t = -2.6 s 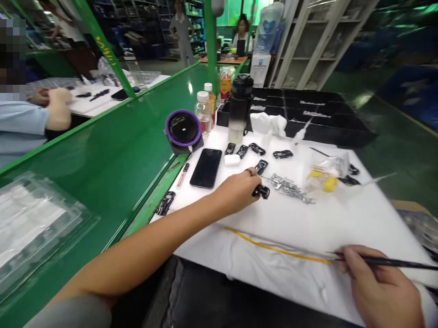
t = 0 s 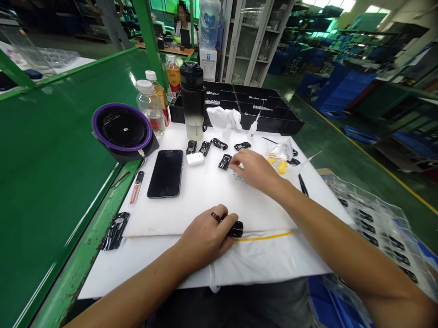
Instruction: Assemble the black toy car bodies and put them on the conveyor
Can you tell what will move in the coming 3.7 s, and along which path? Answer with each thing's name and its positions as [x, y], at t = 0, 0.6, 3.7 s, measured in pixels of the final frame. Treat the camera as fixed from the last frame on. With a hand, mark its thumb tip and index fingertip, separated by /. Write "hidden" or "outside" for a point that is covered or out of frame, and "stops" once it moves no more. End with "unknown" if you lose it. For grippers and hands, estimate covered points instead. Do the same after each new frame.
thin metal rod: hidden [288, 150] [278, 162]
left hand: [224, 231]/[234, 221] [224, 231]/[236, 220] [237, 247]/[230, 246]
right hand: [234, 163]/[234, 167] [305, 137]/[308, 138] [382, 277]/[371, 270]

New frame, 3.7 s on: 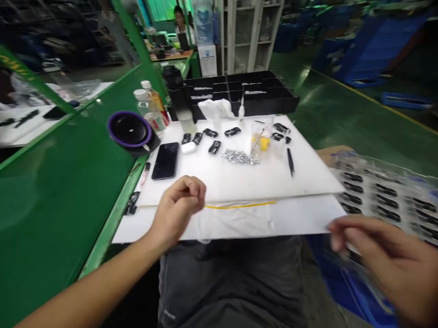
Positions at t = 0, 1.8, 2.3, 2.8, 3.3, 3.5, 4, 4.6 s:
black toy car body: hidden [67, 138] [91, 159] [127, 193] [218, 199] [216, 183] [211, 176] [207, 172]
tiny silver part: hidden hidden hidden hidden [222, 145] [227, 152] [221, 166] [221, 172]
left hand: [201, 200]/[195, 199] [93, 130]/[91, 136] unknown

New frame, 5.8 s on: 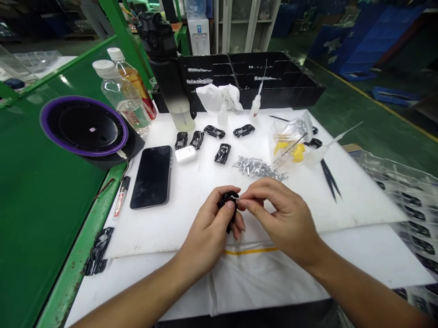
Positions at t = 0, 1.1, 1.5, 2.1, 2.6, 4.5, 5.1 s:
black toy car body: [229, 206] [232, 216] [232, 216] [234, 228] [262, 235] [253, 268] [252, 268]
left hand: [237, 199]/[240, 193] [236, 198]/[241, 206] [235, 199]/[241, 207] [245, 227]/[242, 199] [254, 253]/[276, 243] [242, 287]/[264, 268] [241, 285]/[259, 269]
right hand: [244, 199]/[241, 202] [238, 206]/[237, 207] [242, 206]/[240, 206] [247, 219]/[242, 220] [274, 238]/[259, 222] [264, 277]/[256, 264] [265, 275]/[258, 266]

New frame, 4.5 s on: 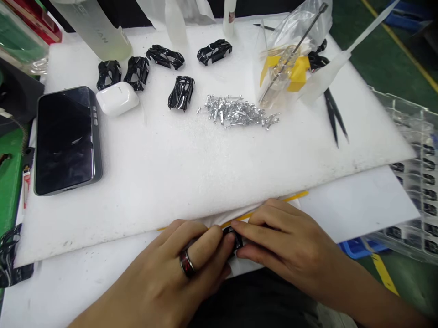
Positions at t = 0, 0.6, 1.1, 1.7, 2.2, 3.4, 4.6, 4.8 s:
white glue bottle with long nozzle: [320, 82] [320, 82] [320, 82] [320, 82] [320, 82] [327, 73] stops
left hand: [216, 263]/[241, 241] [216, 257]/[237, 239] [217, 260]/[238, 236] [223, 255]/[241, 239] [223, 255]/[240, 241] unknown
right hand: [242, 249]/[232, 235] [242, 247]/[235, 236] [259, 264]/[250, 239] outside/[415, 260] unknown

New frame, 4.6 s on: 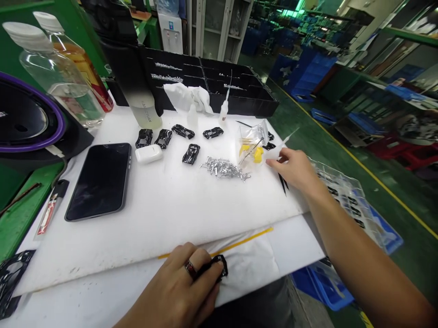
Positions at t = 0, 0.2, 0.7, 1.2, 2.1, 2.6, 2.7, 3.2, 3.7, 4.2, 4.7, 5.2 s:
black tweezers: [283, 181] [283, 181] [319, 197] [298, 225] [269, 264] [267, 262] [266, 262] [264, 271] [258, 258] [250, 258] [253, 252] [297, 237]
right hand: [270, 160]/[275, 156] [271, 168]/[284, 159] [292, 195]/[301, 184] [262, 225]/[260, 220] [234, 270]/[232, 268] [235, 270]/[234, 268] [234, 269]/[233, 267] [239, 274]/[234, 269] [240, 258]/[235, 254] [233, 260]/[228, 258] [235, 258]/[233, 255] [267, 233]/[267, 230]

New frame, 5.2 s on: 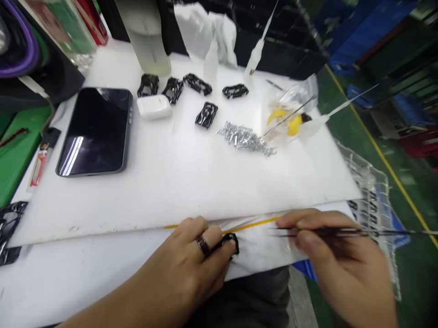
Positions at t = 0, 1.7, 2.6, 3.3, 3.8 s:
black tweezers: [342, 232] [316, 163] [313, 161] [315, 228] [292, 244]
white glue bottle with long nozzle: [311, 128] [343, 241] [297, 151] stops
left hand: [228, 258]/[232, 252] [226, 258]/[239, 244] [228, 257]/[240, 249] [227, 259]/[238, 245] [227, 261]/[237, 243]
right hand: [296, 220]/[297, 217] [365, 235]/[321, 219] [306, 172]/[315, 158] [286, 238]/[297, 228] [247, 238]/[249, 238]

